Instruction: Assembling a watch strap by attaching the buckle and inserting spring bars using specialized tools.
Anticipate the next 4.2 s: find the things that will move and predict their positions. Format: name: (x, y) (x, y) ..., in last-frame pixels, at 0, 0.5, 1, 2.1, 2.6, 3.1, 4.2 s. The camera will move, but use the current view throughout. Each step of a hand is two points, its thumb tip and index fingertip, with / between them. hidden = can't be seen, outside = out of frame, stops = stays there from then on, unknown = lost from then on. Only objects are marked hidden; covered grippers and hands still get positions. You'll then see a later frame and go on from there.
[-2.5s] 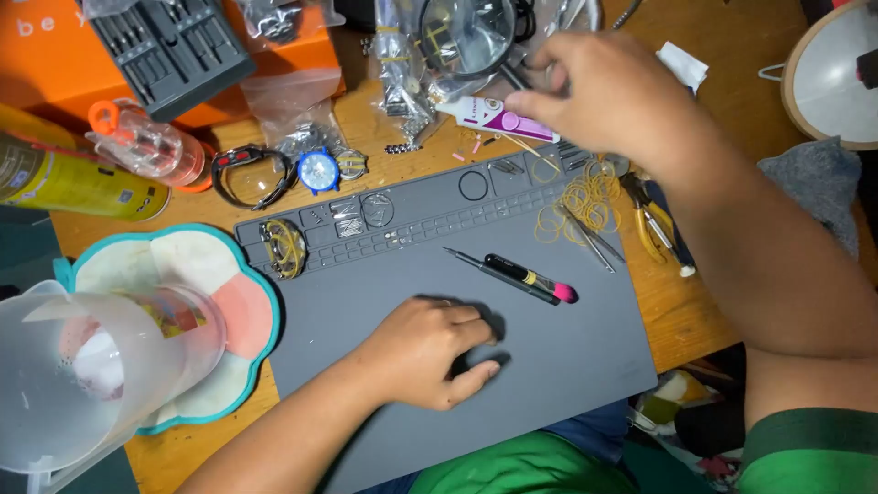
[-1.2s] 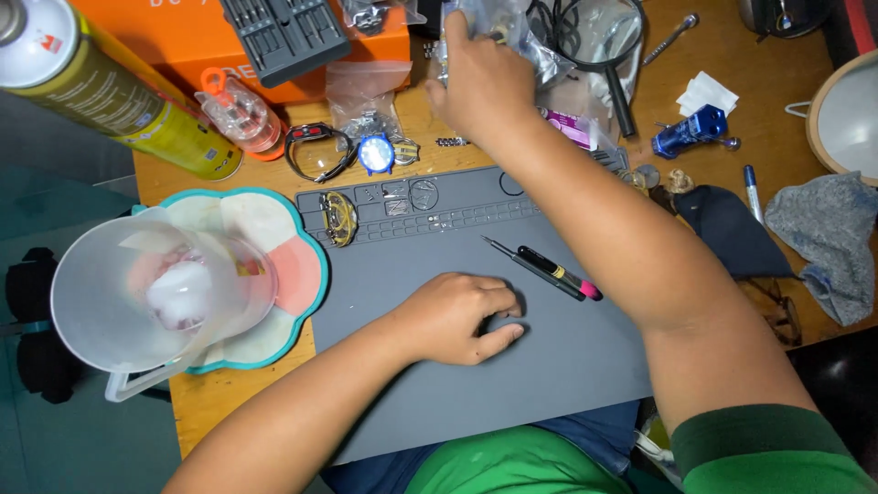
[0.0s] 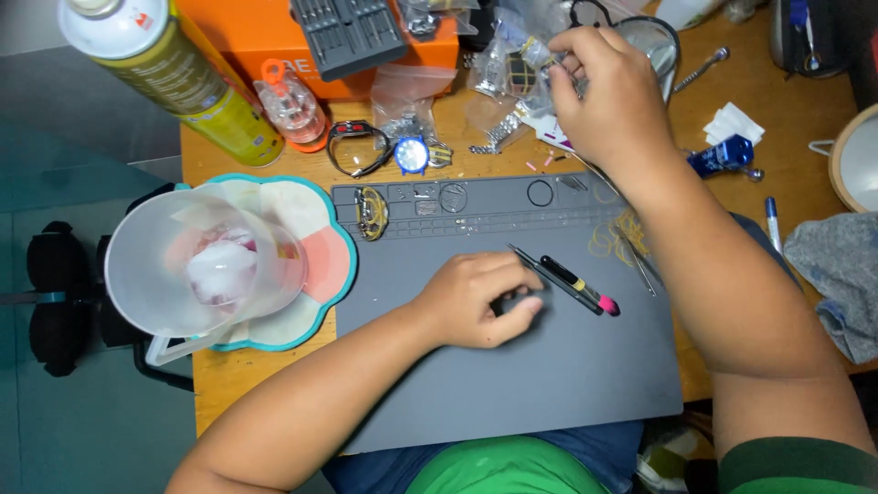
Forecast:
clear zip bag: hidden outside outside (504, 229) (505, 238) (506, 230) (541, 284)
rectangular watch with brown leather strap: hidden hidden hidden (498, 255) (494, 271) (496, 263) (517, 284)
metal watch bundled in yellow rubber band: hidden hidden hidden (502, 197) (506, 207) (507, 201) (557, 272)
left hand: (536, 302)/(539, 292) (538, 320)/(528, 308) (536, 320)/(535, 304) (504, 234)/(507, 210) (505, 241)/(513, 214) (508, 240)/(515, 211) (507, 352)/(521, 263)
right hand: (559, 70)/(552, 47) outside outside unknown

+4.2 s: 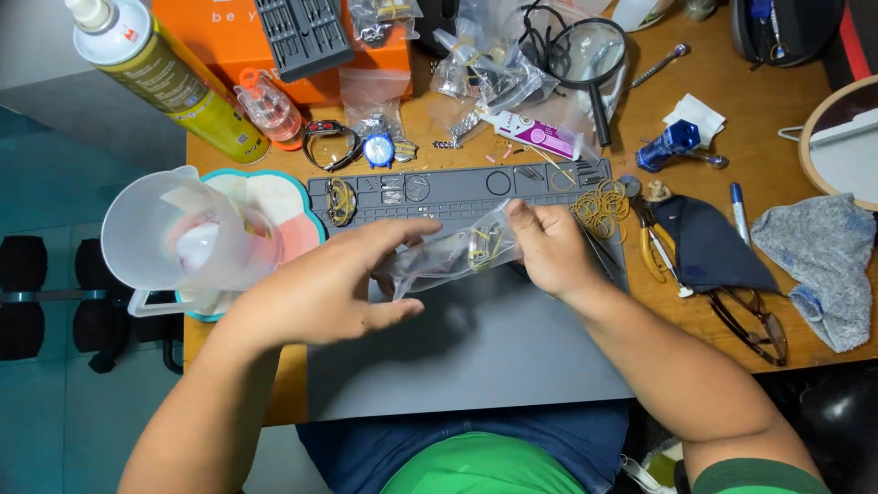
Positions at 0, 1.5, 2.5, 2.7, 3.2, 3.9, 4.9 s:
clear zip bag: (460, 252) (457, 218) (447, 184) (458, 177) (489, 90) (502, 68) (502, 68)
rectangular watch with brown leather strap: (446, 257) (468, 240) (474, 226) (484, 222) (470, 247) (474, 230) (458, 260)
metal watch bundled in yellow rubber band: (483, 246) hidden (496, 267) (499, 268) (500, 274) (502, 256) hidden
left hand: (417, 308)/(437, 232) (472, 202)/(454, 217) (436, 151)/(431, 168) (442, 137)/(449, 159) (466, 61)/(468, 72) (459, 98)/(465, 73) (443, 257)/(458, 244)
right hand: (509, 198)/(522, 250) (498, 207)/(454, 239) (516, 200)/(456, 239) (510, 205)/(458, 240) (500, 224)/(470, 255) (504, 211)/(475, 242) (454, 278)/(457, 253)

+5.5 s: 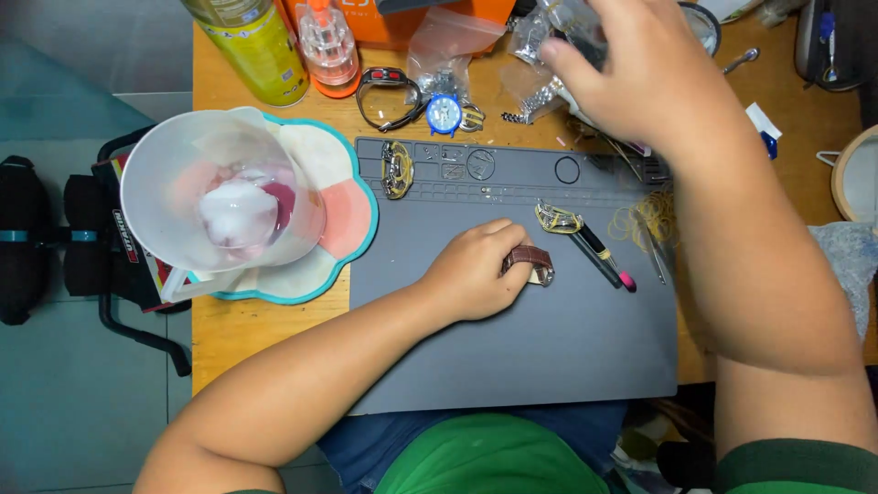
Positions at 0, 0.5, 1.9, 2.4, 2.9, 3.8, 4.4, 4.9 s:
rectangular watch with brown leather strap: (530, 265) (526, 251) (569, 216) (559, 221) (556, 224) (562, 244) (553, 242) (555, 242)
metal watch bundled in yellow rubber band: (557, 218) (557, 218) (557, 218) (557, 218) (558, 199) (578, 179) stops
left hand: (520, 262)/(528, 257) (518, 248)/(530, 250) (538, 231)/(542, 233) (542, 243)/(516, 171) (541, 236)/(539, 209) (546, 252)/(547, 226) stops

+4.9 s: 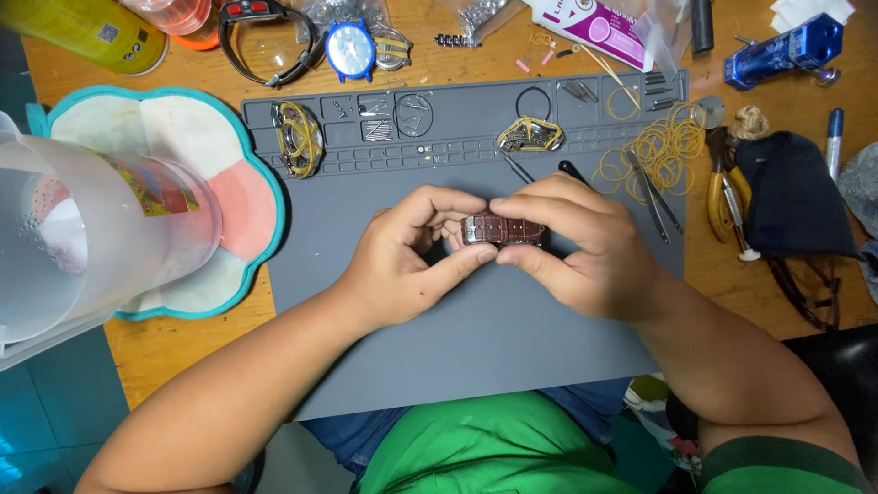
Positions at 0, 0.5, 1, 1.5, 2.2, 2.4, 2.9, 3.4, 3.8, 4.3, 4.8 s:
rectangular watch with brown leather strap: (499, 231) (502, 240) (484, 242) (484, 234) (484, 247) (469, 231) (471, 175) (470, 198) (478, 215) (484, 244) (511, 220)
brown leather strap half with cream lining: (517, 231) (522, 239) (507, 230) (494, 221) (507, 235) (512, 218) (519, 217) (504, 245) (504, 254) (461, 292) (554, 197)
left hand: (485, 252)/(482, 210) (488, 262)/(487, 225) (504, 268)/(500, 212) (499, 262)/(486, 244) (496, 267)/(491, 253) (483, 250)/(486, 203) (459, 215)/(412, 141) (505, 267)/(495, 194) (495, 256)/(482, 230) (472, 243)/(484, 237) (446, 237)/(462, 235)
right hand: (498, 253)/(500, 205) (510, 250)/(517, 224) (502, 248)/(501, 228) (529, 228)/(522, 215) (560, 223)/(540, 208) (569, 217)/(539, 213) (548, 218)/(516, 197) (528, 247)/(505, 228) (522, 251)/(496, 235) (508, 309)/(503, 213) (550, 195)/(539, 177)

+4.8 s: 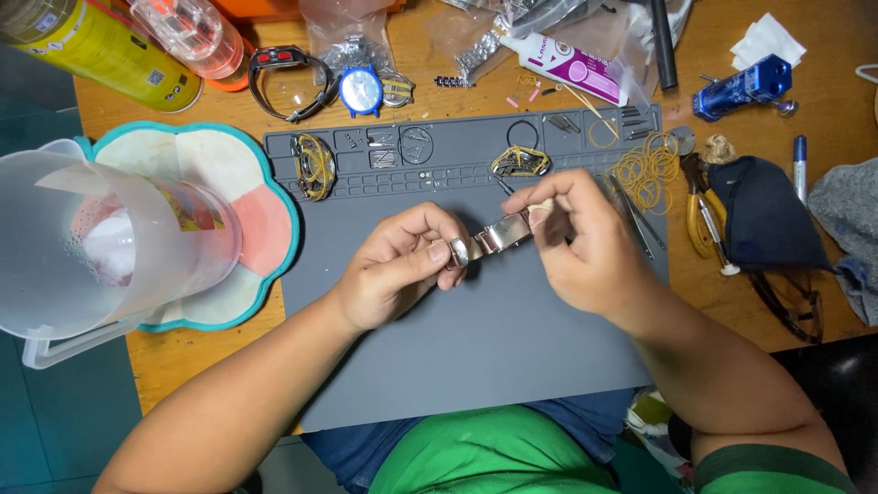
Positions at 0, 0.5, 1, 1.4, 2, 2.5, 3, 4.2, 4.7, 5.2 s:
rectangular watch with brown leather strap: (503, 235) (532, 215) (482, 226) (440, 217) (473, 251) (488, 245) (481, 259) (484, 252) (492, 253) (487, 258)
brown leather strap half with cream lining: (540, 214) (643, 172) (596, 279) (508, 289) (497, 302) (496, 284) (509, 282) (533, 230) (537, 237) (530, 255)
left hand: (445, 250)/(460, 248) (452, 240)/(462, 242) (455, 229)/(465, 206) (424, 209)/(439, 184) (458, 235)/(476, 202) (459, 228)/(480, 203) (466, 267)/(475, 208) (471, 248)/(441, 280) (495, 263)/(490, 222) (470, 260)/(490, 230)
right hand: (538, 213)/(527, 197) (587, 180)/(591, 153) (545, 239)/(532, 234) (486, 305)/(475, 280) (490, 289)/(484, 258) (499, 293)/(487, 264) (506, 294)/(496, 268) (515, 246)/(500, 239) (507, 250)/(508, 254) (503, 271)/(507, 261)

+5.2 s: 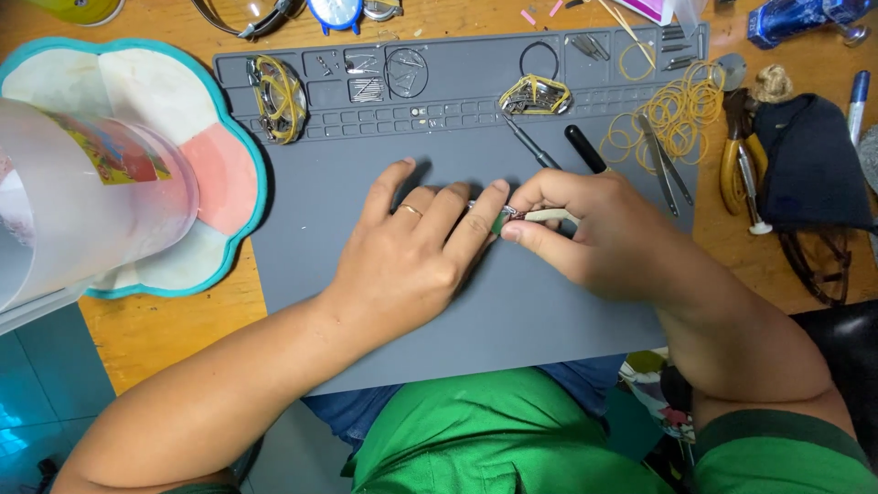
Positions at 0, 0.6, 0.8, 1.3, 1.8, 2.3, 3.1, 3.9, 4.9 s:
rectangular watch with brown leather strap: (494, 217) (497, 226) (492, 224) (492, 228) (488, 229) (492, 238) (492, 256) (476, 233) (481, 245)
brown leather strap half with cream lining: (546, 214) (543, 215) (542, 215) (537, 219) (534, 220) (534, 227) (535, 240) (555, 194) (536, 196)
left hand: (474, 221)/(501, 183) (505, 228)/(500, 199) (503, 228)/(499, 195) (503, 234)/(502, 200) (499, 238)/(500, 195) (501, 254)/(504, 208) (499, 275)/(510, 229) (499, 247)/(491, 204) (488, 233)/(467, 204)
right hand: (512, 231)/(517, 220) (508, 228)/(520, 234) (508, 226)/(518, 236) (506, 229)/(527, 239) (507, 234)/(512, 240) (511, 240)/(525, 249) (513, 253)/(526, 264) (532, 208)/(535, 215) (539, 163)/(536, 139)

